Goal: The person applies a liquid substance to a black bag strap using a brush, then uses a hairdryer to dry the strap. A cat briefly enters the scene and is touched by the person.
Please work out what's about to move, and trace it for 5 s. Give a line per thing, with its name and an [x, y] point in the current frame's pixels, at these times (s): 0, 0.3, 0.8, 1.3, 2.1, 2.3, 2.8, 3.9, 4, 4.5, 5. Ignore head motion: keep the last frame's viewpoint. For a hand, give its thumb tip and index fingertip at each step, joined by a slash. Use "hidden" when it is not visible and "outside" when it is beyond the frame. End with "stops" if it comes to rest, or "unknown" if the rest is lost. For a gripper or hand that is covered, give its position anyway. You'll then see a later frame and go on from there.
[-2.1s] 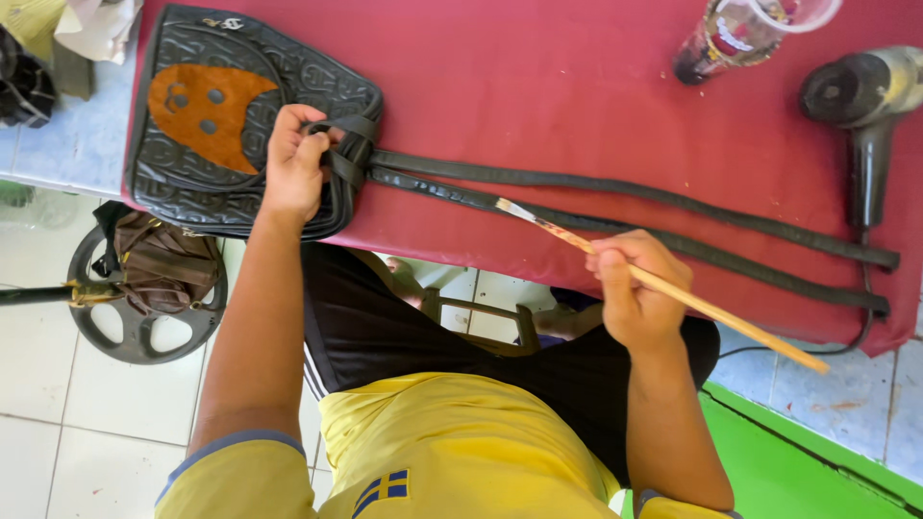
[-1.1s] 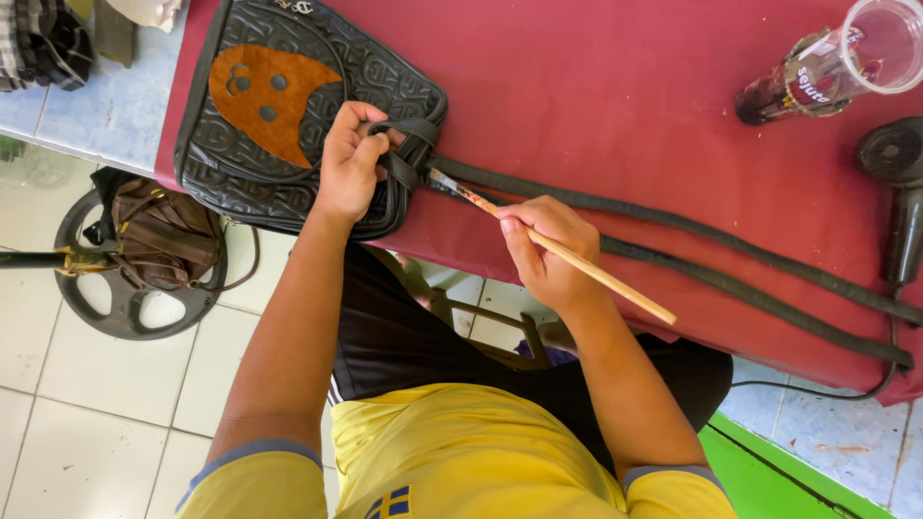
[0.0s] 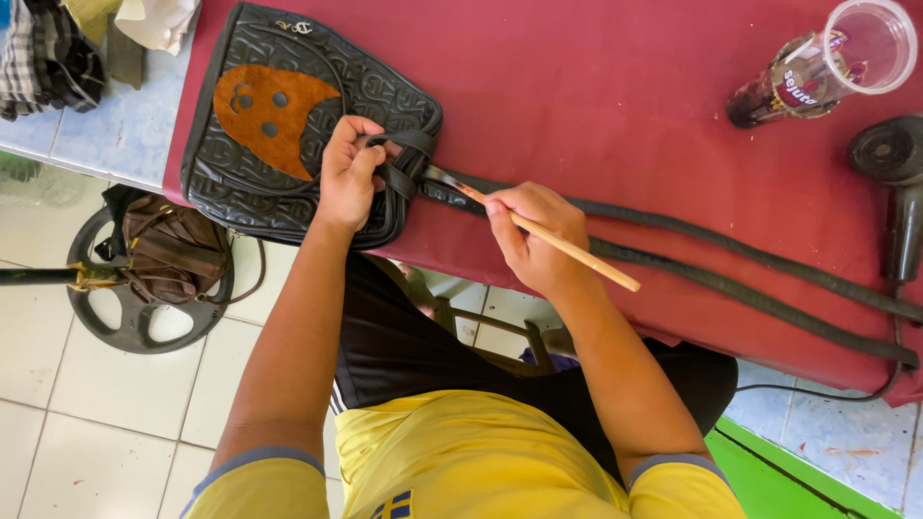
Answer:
wooden-handled paintbrush: [529, 226] [525, 227] [539, 229] [571, 227] [586, 220] [600, 217] [531, 224] [702, 262] [719, 265] [793, 265] [814, 289]
right hand: [498, 201]/[492, 210] [486, 201]/[480, 209] [497, 200]/[492, 212] [528, 201]/[524, 215] [534, 197]/[532, 211] [543, 194]/[549, 213] [481, 206]/[476, 216] [642, 242]/[643, 255] [658, 245]/[662, 258] [725, 249]/[723, 269] [724, 259]/[722, 274]

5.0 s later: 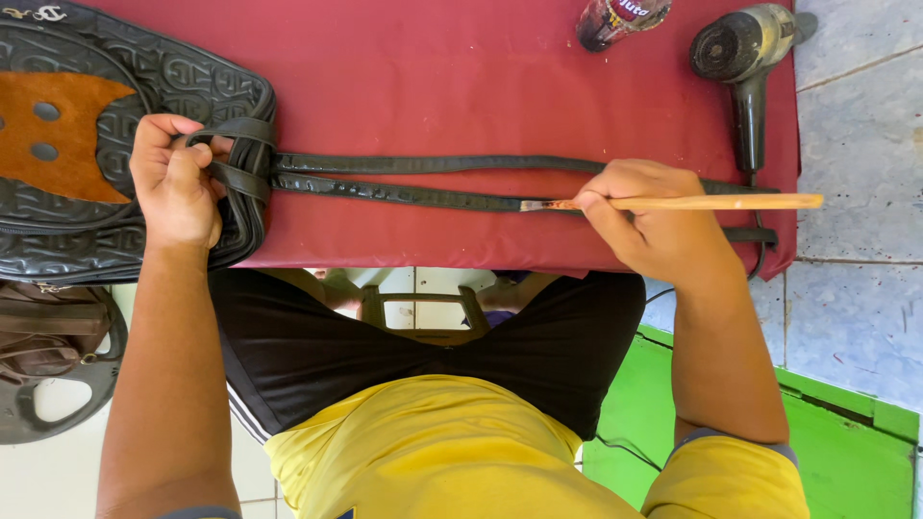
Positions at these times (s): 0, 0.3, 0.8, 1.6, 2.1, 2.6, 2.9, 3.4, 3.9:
wooden-handled paintbrush: [666, 203] [702, 190] [710, 183] [482, 181] [463, 192] [484, 172] [482, 175] [464, 191] [499, 180]
right hand: [585, 193]/[588, 208] [617, 180]/[619, 200] [637, 181]/[639, 203] [420, 167]/[416, 182] [395, 173]/[402, 190] [430, 156]/[438, 174] [430, 154]/[444, 173] [407, 168]/[416, 189] [427, 162]/[432, 181]

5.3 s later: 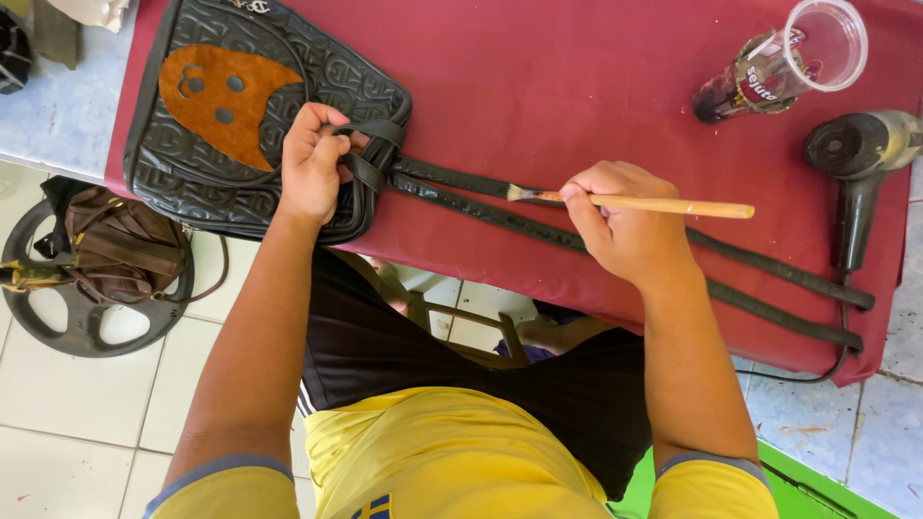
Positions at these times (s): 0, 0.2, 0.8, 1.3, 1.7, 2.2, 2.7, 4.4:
wooden-handled paintbrush: [626, 202] [670, 207] [609, 210] [641, 223] [675, 261] [859, 268] outside [868, 70]
grey and black hairdryer: [860, 151] [860, 151] [860, 151] [860, 151] [860, 151] [860, 151] [860, 151] outside
right hand: [570, 186]/[577, 204] [597, 183]/[600, 202] [566, 192]/[569, 205] [588, 192]/[588, 209] [621, 234]/[618, 251] [798, 223]/[781, 238] [917, 26]/[905, 50] [905, 347]/[884, 335]

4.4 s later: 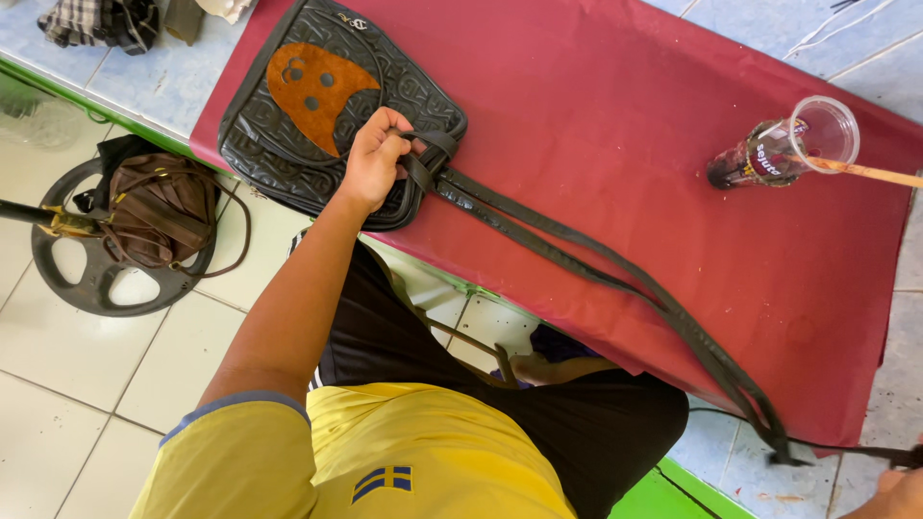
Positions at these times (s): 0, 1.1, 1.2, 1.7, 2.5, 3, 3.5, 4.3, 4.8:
grey and black hairdryer: [911, 458] [642, 240] [602, 247] [537, 218] [499, 212] [489, 220] [472, 236] [518, 199] [530, 189]
left hand: [403, 143]/[407, 130] [405, 139]/[410, 125] [403, 140]/[406, 126] [395, 144]/[400, 130] [377, 135]/[376, 120] [380, 138]/[378, 121] [375, 140]/[375, 125] [383, 141]/[383, 125] [383, 139]/[383, 124]
right hand: [885, 427]/[866, 414] [625, 337]/[621, 294] [581, 333]/[580, 303] [522, 310]/[521, 279] [494, 309]/[503, 287] [491, 313]/[499, 298] [486, 323]/[487, 283] [503, 300]/[515, 286] [503, 287]/[514, 263]

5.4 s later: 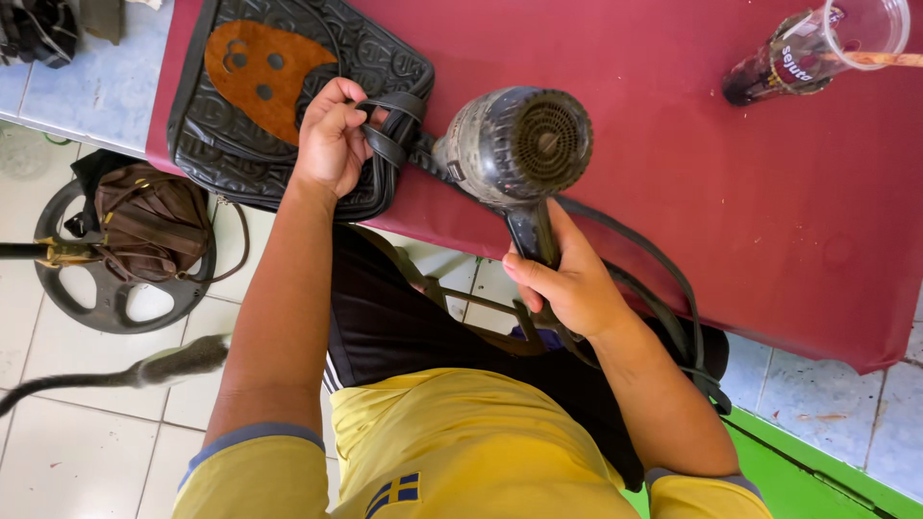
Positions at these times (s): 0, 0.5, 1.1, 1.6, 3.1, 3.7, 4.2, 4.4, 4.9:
grey and black hairdryer: [512, 150] [526, 157] [522, 163] [581, 221] [872, 266] stops
black bag with orange patch and long straps: [296, 104] [298, 103] [296, 99] [297, 91] [400, 126] [351, 109] [338, 108] [362, 105] [350, 117]
right hand: [506, 258]/[509, 229] [518, 268]/[527, 245] [520, 276]/[521, 243] [585, 330]/[591, 319] [696, 352]/[722, 340] [894, 242]/[898, 256] [784, 185]/[811, 185] [789, 206]/[814, 196] [706, 352]/[724, 345]

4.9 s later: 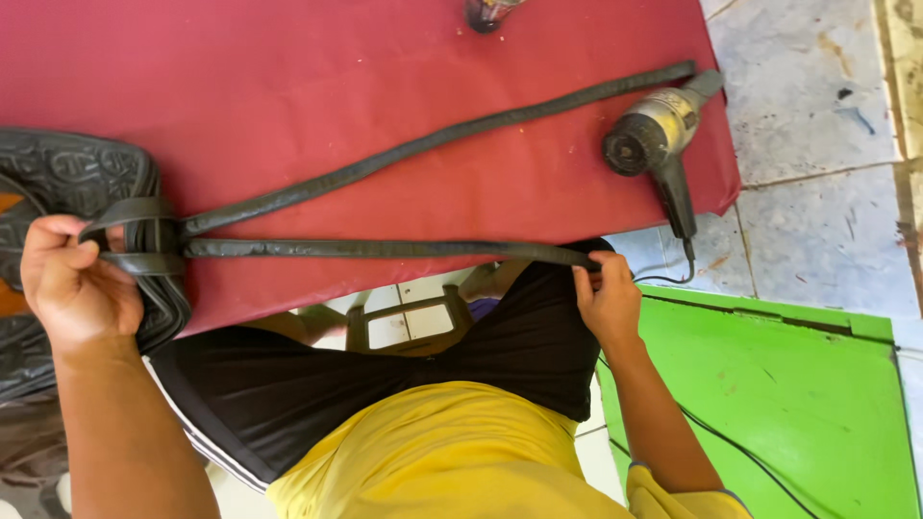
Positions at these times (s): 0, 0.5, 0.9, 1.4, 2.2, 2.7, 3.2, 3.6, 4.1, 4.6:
grey and black hairdryer: [656, 133] [656, 133] [656, 133] [656, 133] [656, 133] [656, 133] [656, 133] [656, 133] [664, 117] [628, 177]
black bag with orange patch and long straps: [43, 259] [28, 266] [28, 258] [33, 257] [29, 256] [22, 260] outside outside [9, 271] outside
left hand: [91, 253]/[75, 235] [90, 249]/[73, 231] [92, 250]/[75, 231] [92, 249]/[74, 231] [94, 251]/[76, 234] [94, 250]/[77, 233] [93, 254]/[74, 239] [94, 247]/[76, 231] [118, 239]/[96, 229] [117, 237]/[95, 227]
right hand: [581, 269]/[593, 255] [602, 228]/[603, 224] [571, 232]/[577, 241] [578, 223]/[588, 198] [570, 187]/[622, 167] [557, 227]/[569, 218] [568, 209]/[563, 172] [590, 192]/[586, 181] [645, 151]/[689, 154] [598, 247]/[604, 239]

